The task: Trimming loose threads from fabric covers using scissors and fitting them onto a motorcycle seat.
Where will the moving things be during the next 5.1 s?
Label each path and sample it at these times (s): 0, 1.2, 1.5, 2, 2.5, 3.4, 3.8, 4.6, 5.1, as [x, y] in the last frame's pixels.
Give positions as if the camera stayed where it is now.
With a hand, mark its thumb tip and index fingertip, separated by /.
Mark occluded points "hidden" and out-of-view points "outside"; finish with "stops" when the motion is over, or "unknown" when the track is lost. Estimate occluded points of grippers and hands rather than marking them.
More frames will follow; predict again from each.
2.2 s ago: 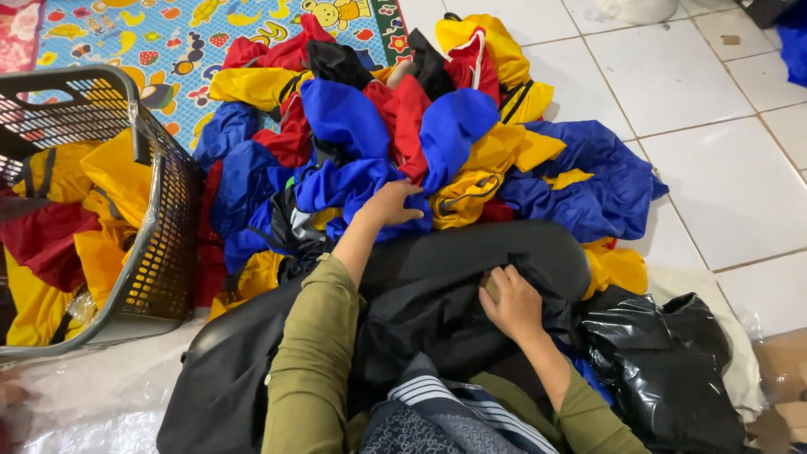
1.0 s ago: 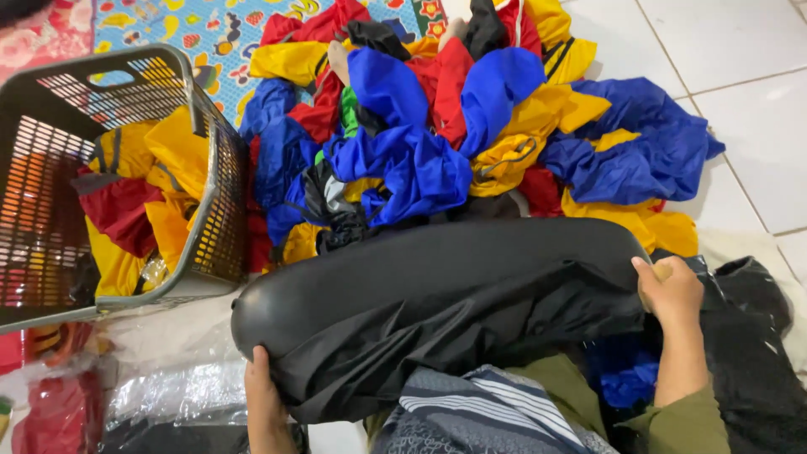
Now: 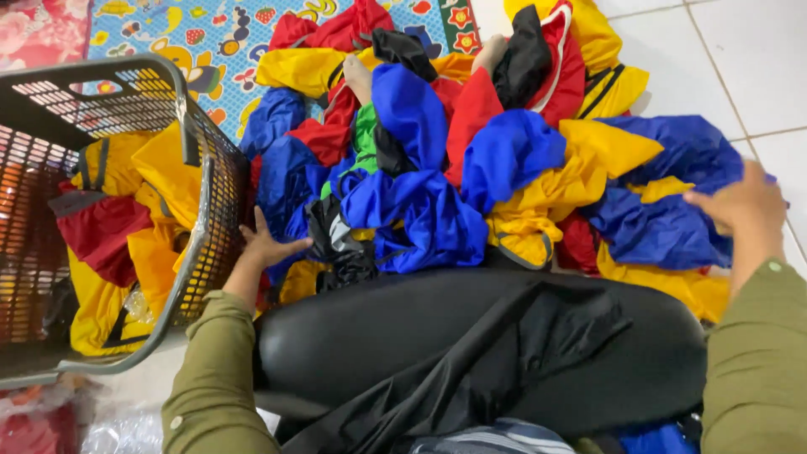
black fabric seat cover: [479, 366] [479, 366] [480, 386] [537, 364] [501, 372] [515, 352] [497, 322] [493, 351] [479, 358]
yellow sponge: hidden [732, 384] [656, 350] [752, 386] hidden hidden [714, 399] [773, 390] [635, 348]
navy blue fabric cover: [675, 192] [703, 224] stops
blue cover with dark trim: [284, 170] [332, 182] stops
left hand: [309, 239]/[254, 210] [398, 377]/[392, 319] outside/[361, 428] [364, 373]/[353, 353] outside/[422, 444] [308, 421]/[315, 401] [275, 404]/[257, 383] outside [574, 374]/[602, 353]
right hand: [677, 197]/[733, 162] [696, 365]/[715, 337] [631, 340]/[646, 312] [717, 365]/[729, 349] [688, 373]/[687, 339] [739, 376]/[727, 362] [706, 364]/[700, 345] [762, 394]/[787, 370] [629, 357]/[643, 322]

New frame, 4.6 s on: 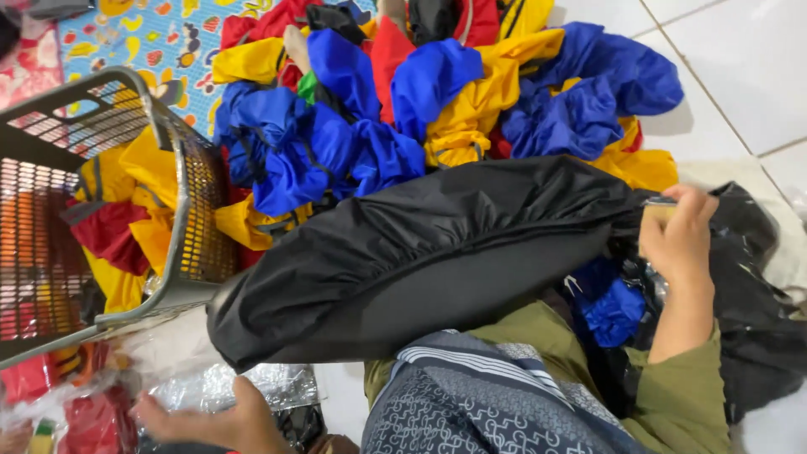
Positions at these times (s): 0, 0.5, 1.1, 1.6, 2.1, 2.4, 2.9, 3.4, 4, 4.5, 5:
black fabric seat cover: [410, 233] [404, 248] [398, 254] [392, 256] [390, 259] [393, 258] [396, 250] [411, 243] [418, 242] stops
yellow sponge: [658, 217] [536, 210] [528, 245] [500, 246] [487, 237] [537, 193] [504, 195] [452, 194] [409, 264] [396, 270] [389, 241]
left hand: [239, 382]/[158, 388] [500, 252]/[513, 223] [490, 260]/[505, 245] [483, 258]/[494, 251] [483, 260]/[491, 260] [487, 263]/[493, 262] [451, 269]/[453, 264] [444, 274]/[448, 269] [442, 276]/[446, 273] [440, 275]/[445, 275] [422, 290]/[420, 275]
right hand: [652, 223]/[664, 195] [536, 222]/[536, 185] [529, 245]/[532, 218] [496, 253]/[502, 229] [489, 243]/[489, 223] [528, 204]/[544, 187] [500, 208]/[515, 198] [450, 212]/[466, 197] [418, 262]/[416, 243] [397, 268]/[394, 249] [392, 250]/[399, 234]

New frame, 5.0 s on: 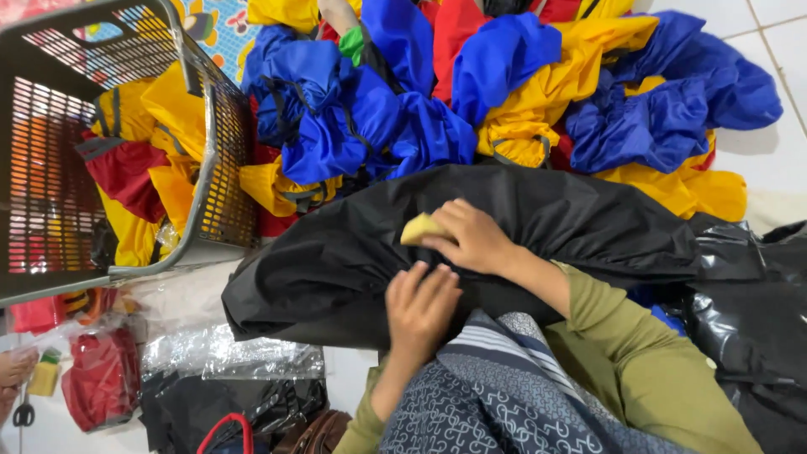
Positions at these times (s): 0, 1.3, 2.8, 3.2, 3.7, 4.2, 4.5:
black fabric seat cover: [454, 237] [451, 225] [456, 220] [468, 219] [486, 224] [502, 230] [510, 237]
yellow sponge: [425, 230] [396, 167] [339, 209] [399, 319] [380, 341] [470, 303] [384, 271]
left hand: [457, 289]/[457, 274] [388, 279]/[334, 254] [365, 300]/[294, 335] [308, 275]/[276, 278] [340, 273]/[302, 273] [453, 266]/[447, 261] [459, 281]/[457, 262]
right hand: [427, 240]/[437, 223] [396, 190]/[415, 181] [348, 220]/[355, 203] [408, 319]/[410, 301] [394, 330]/[386, 320] [475, 301]/[471, 290] [394, 261]/[402, 248]

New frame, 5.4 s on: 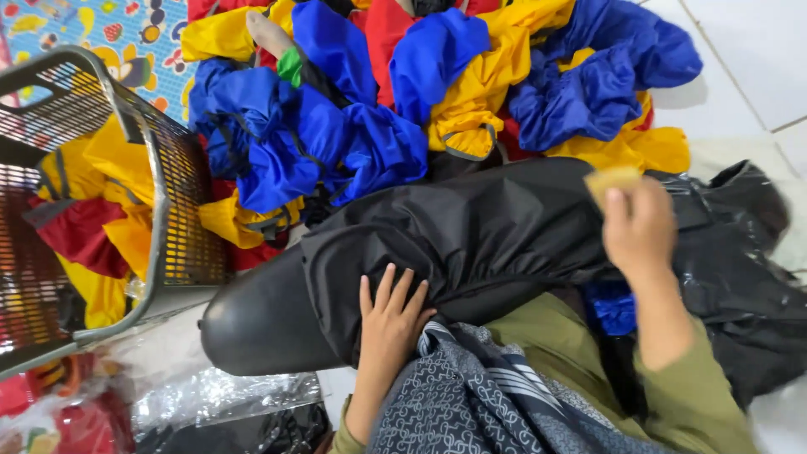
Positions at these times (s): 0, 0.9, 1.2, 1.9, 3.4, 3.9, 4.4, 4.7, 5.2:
black fabric seat cover: [448, 246] [421, 275] [415, 278] [419, 271] [385, 284] [391, 282] [402, 286] [396, 293] [413, 277]
yellow sponge: [613, 184] [513, 220] [482, 235] [496, 219] [427, 243] [417, 231] [500, 252] [410, 339] [401, 323]
left hand: [435, 310]/[425, 281] [526, 321]/[534, 295] [509, 314]/[511, 285] [489, 303]/[474, 282] [445, 311]/[445, 302] [466, 307]/[437, 298] [390, 321]/[387, 301] [360, 323]/[338, 302] [374, 315]/[354, 289]
right hand: [607, 197]/[617, 183] [489, 256]/[502, 229] [486, 234]/[471, 241] [497, 221]/[517, 218] [432, 253]/[438, 241] [410, 241]/[429, 224] [491, 264]/[482, 236] [411, 336]/[421, 323] [392, 333]/[405, 319]

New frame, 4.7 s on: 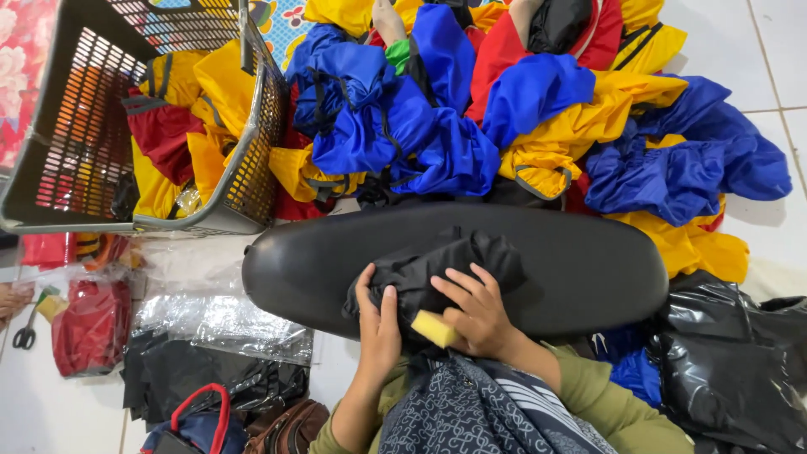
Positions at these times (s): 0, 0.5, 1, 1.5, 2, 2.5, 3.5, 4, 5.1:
black fabric seat cover: [435, 280] [457, 271] [456, 276] [459, 281] [456, 271] [479, 252] [492, 260] [481, 280] [515, 277]
yellow sponge: [432, 328] [430, 309] [491, 249] [506, 230] [567, 247] [465, 274] [489, 273] [510, 258] [490, 288]
left hand: [390, 295]/[374, 267] [405, 292]/[397, 260] [433, 290]/[412, 261] [428, 295]/[389, 265] [419, 301]/[409, 295] [487, 329]/[479, 337] [506, 336]/[502, 339] [523, 286]/[521, 287] [502, 250]/[485, 246]
right hand: [435, 326]/[449, 318] [418, 316]/[435, 308] [484, 254]/[493, 241] [497, 237]/[515, 228] [558, 244]/[576, 251] [477, 282]/[480, 273] [494, 284]/[494, 245] [512, 268]/[505, 252] [492, 293]/[508, 277]

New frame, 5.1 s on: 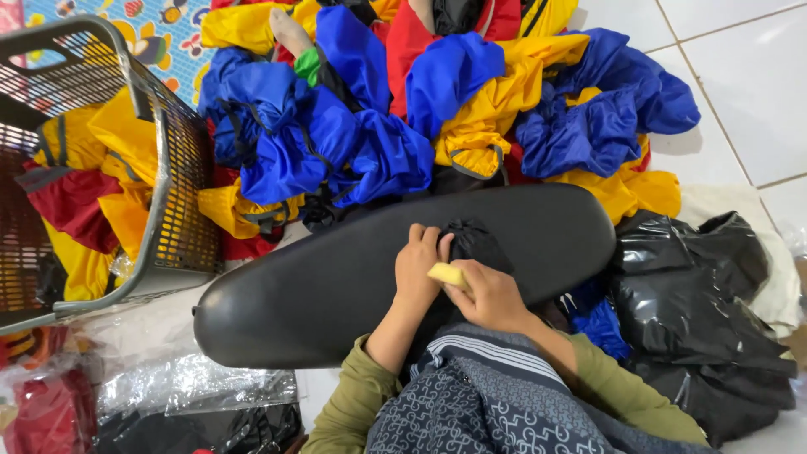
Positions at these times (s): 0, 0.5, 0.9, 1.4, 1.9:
black fabric seat cover: [469, 259] [456, 253] [435, 269] [436, 274] [427, 276]
yellow sponge: [448, 275] [544, 226] [430, 278] [406, 281] [434, 276]
left hand: [451, 236]/[436, 235] [459, 276]/[452, 238] [441, 317]/[449, 296] [433, 308]/[438, 308] [433, 319]/[436, 311]
right hand: [451, 279]/[462, 260] [540, 224]/[546, 217] [438, 289]/[452, 282] [408, 290]/[425, 277] [440, 283]/[459, 282]

